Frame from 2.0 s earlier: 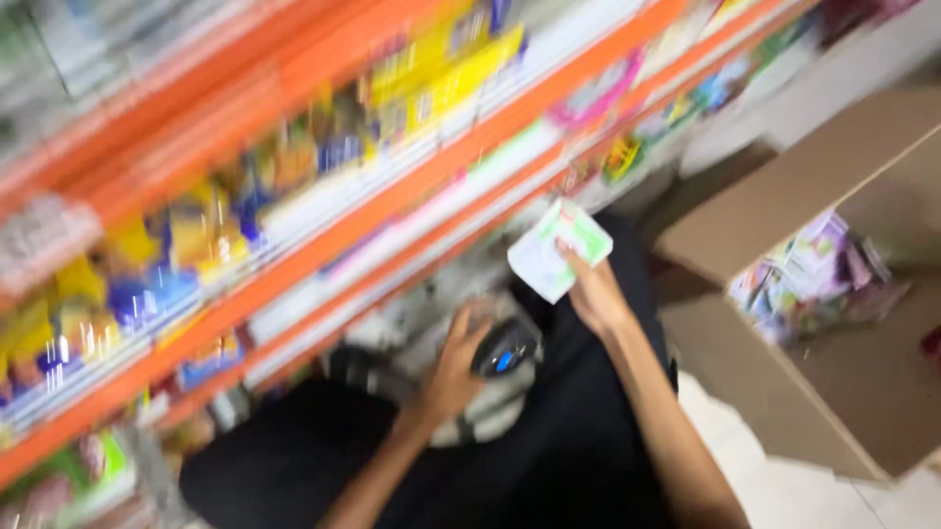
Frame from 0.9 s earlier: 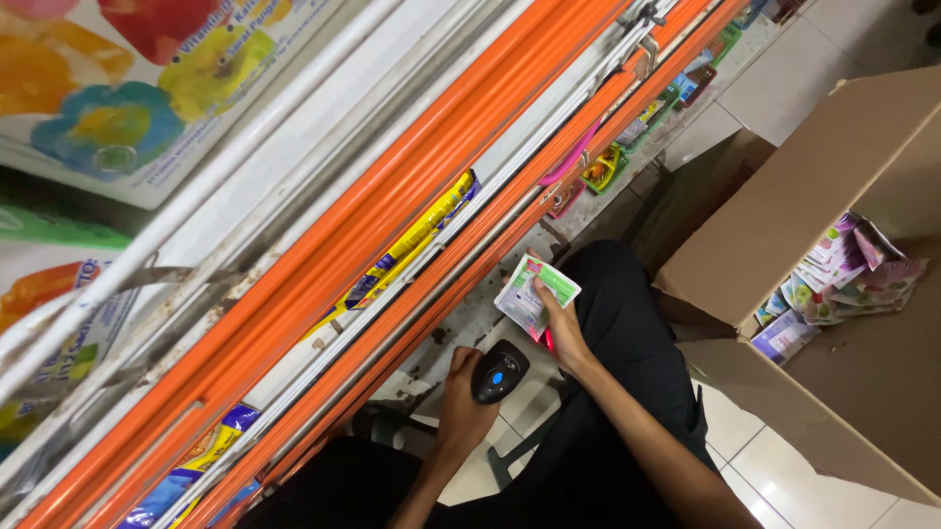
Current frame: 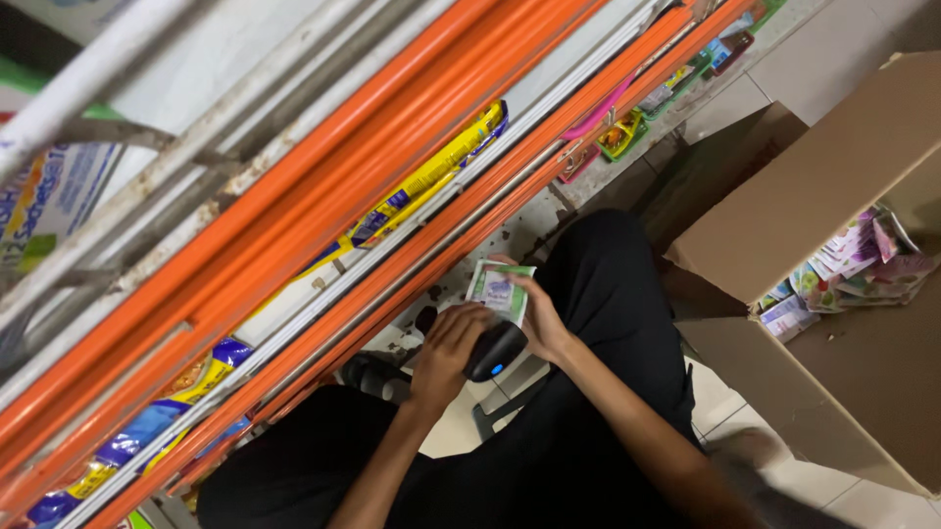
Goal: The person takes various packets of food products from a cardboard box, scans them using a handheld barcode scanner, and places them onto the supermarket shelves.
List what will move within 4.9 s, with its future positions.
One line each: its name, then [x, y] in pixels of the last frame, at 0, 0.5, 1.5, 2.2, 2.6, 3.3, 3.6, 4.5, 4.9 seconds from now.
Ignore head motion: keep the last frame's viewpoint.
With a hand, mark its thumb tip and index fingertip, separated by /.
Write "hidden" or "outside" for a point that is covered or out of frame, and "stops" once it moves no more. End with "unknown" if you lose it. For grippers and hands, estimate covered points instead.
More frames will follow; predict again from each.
black handheld barcode scanner: [494, 350] [446, 279] hidden hidden hidden hidden hidden [836, 444] [788, 471]
green and pink jelly packet: [500, 291] [516, 272] hidden hidden hidden hidden hidden hidden hidden
light green jelly packet: hidden hidden hidden hidden hidden hidden hidden [848, 177] [774, 185]
left hand: [473, 344]/[485, 321] [490, 301]/[475, 285] unknown
right hand: [513, 278]/[492, 259] [534, 277]/[528, 262] unknown

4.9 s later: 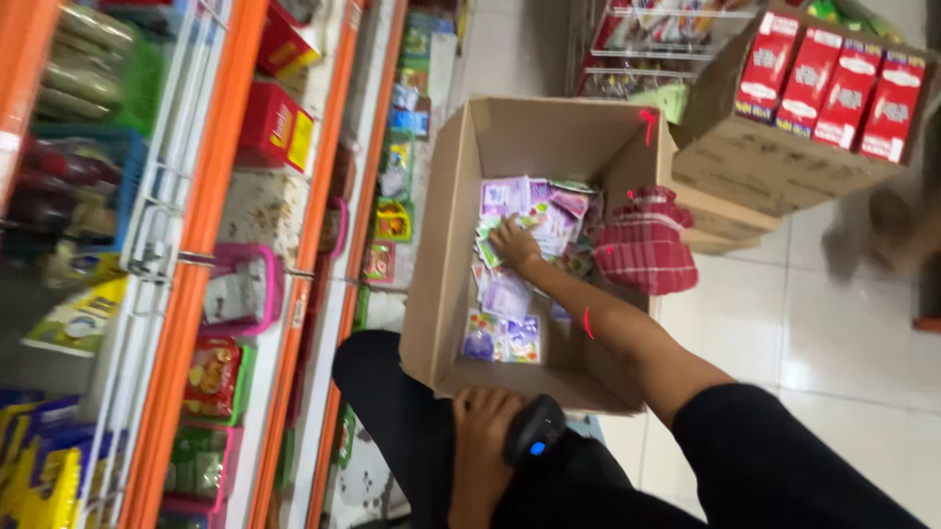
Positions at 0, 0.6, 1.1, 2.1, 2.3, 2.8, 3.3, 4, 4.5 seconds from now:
black handheld barcode scanner: [534, 431] [506, 486] outside outside outside outside outside outside outside
light green jelly packet: [494, 240] [532, 347] [453, 425] [410, 523] outside outside outside hidden hidden
left hand: [523, 420]/[524, 395] [516, 473]/[503, 441] outside/[454, 508] outside outside outside outside unknown
right hand: [497, 256]/[485, 221] [547, 328]/[522, 317] [476, 405]/[448, 392] [420, 494]/[387, 470] [442, 525]/[405, 489] [446, 500]/outside outside unknown

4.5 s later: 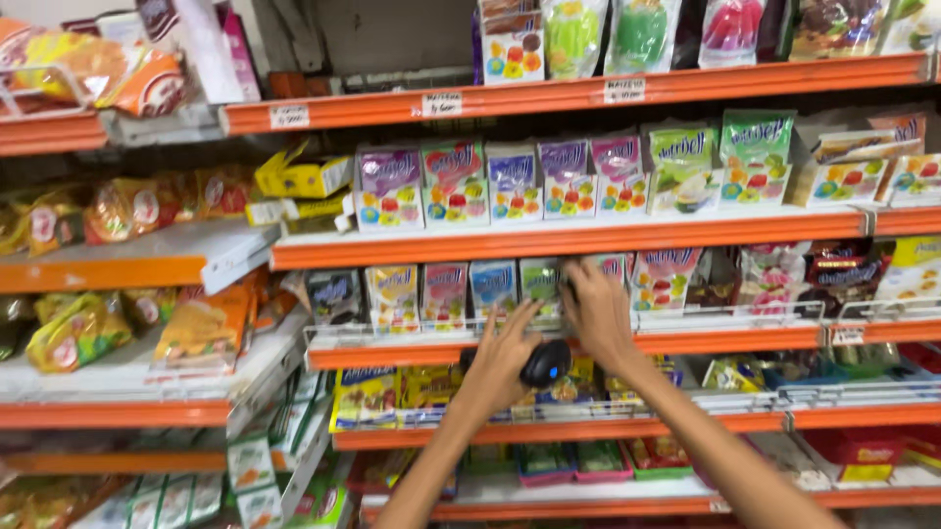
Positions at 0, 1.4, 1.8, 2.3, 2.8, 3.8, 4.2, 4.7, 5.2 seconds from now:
black handheld barcode scanner: [544, 363] outside outside outside outside outside outside outside [521, 455]
purple jelly packet: hidden outside outside outside outside outside outside outside [621, 459]
left hand: [530, 382]/[542, 345] outside outside outside outside outside outside outside [577, 474]/[561, 462]
right hand: [562, 293]/[562, 272] outside outside outside outside outside outside outside [658, 495]/[646, 487]

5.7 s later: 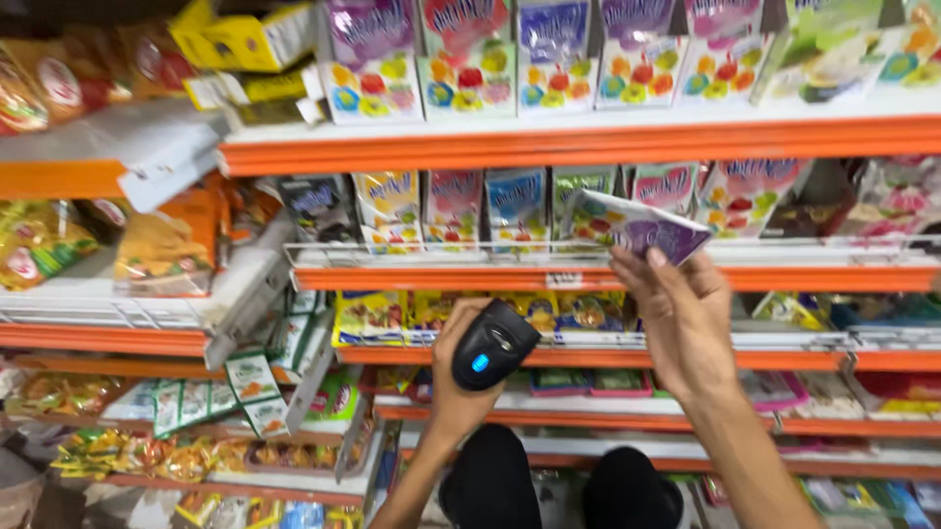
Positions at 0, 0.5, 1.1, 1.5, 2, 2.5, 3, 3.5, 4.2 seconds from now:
black handheld barcode scanner: [494, 344] [567, 174] [663, 100] [704, 286] outside outside outside outside [515, 421]
purple jelly packet: [638, 228] outside outside outside hidden hidden hidden hidden hidden
purple jelly packet: hidden hidden hidden hidden hidden hidden outside outside [619, 449]
left hand: [508, 345]/[468, 301] [522, 197]/[558, 125] [629, 119]/[670, 47] [692, 283]/[698, 238] outside outside outside outside [571, 438]/[544, 408]
right hand: [654, 258]/[649, 247] outside outside [849, 311]/[840, 302] outside outside outside outside [638, 463]/[651, 486]

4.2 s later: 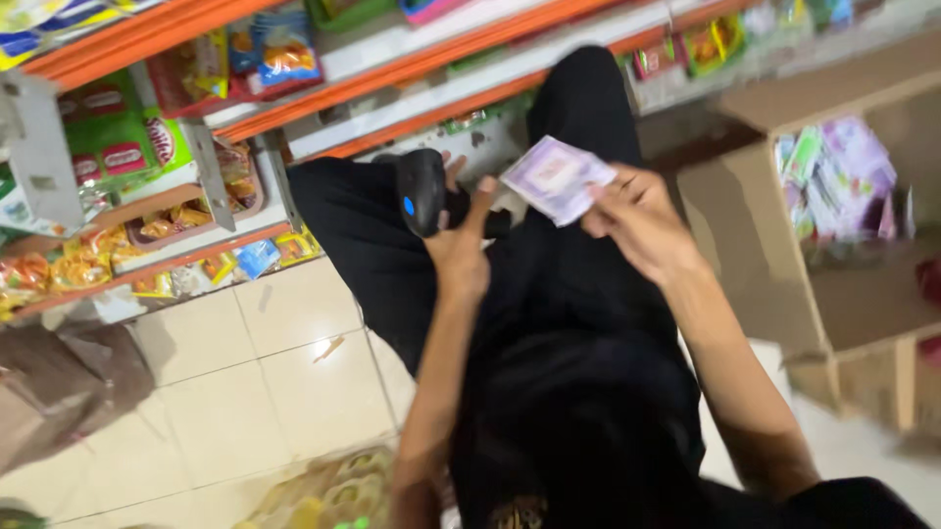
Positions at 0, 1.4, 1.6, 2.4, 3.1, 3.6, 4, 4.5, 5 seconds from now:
black handheld barcode scanner: [421, 191] [479, 149] [487, 152] [457, 132] [427, 134] outside outside hidden hidden
purple jelly packet: [556, 179] [534, 129] [531, 125] [507, 110] [509, 169] [531, 116] outside outside hidden
left hand: [494, 188]/[453, 159] [485, 168]/[479, 135] [493, 169]/[490, 142] [490, 148]/[475, 125] [474, 160]/[464, 146] [506, 40]/outside outside outside unknown
right hand: [580, 190]/[596, 210] [541, 100]/[543, 101] [539, 102]/[539, 101] [534, 90]/[535, 94] [540, 197]/[545, 161] [557, 113]/[527, 35] outside outside unknown

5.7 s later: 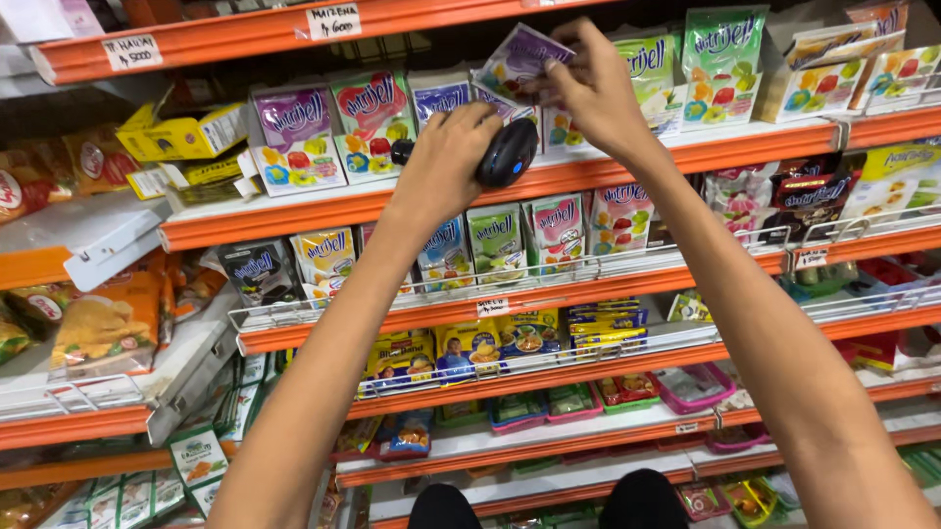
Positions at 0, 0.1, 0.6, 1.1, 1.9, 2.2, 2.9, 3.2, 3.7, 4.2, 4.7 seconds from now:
black handheld barcode scanner: [507, 153] [506, 155] [508, 155] [508, 176] outside outside outside outside outside outside [511, 473]
purple jelly packet: [523, 65] [523, 65] [499, 86] [502, 95] hidden hidden hidden hidden hidden hidden hidden
left hand: [482, 174]/[499, 126] [479, 174]/[499, 124] [477, 171]/[498, 124] [488, 181]/[500, 143] outside/[797, 528] outside outside outside outside outside [539, 482]/[529, 474]
right hand: [546, 58]/[548, 41] [542, 61]/[541, 49] [512, 78]/[510, 58] [553, 133]/[554, 101] outside outside outside outside outside unknown

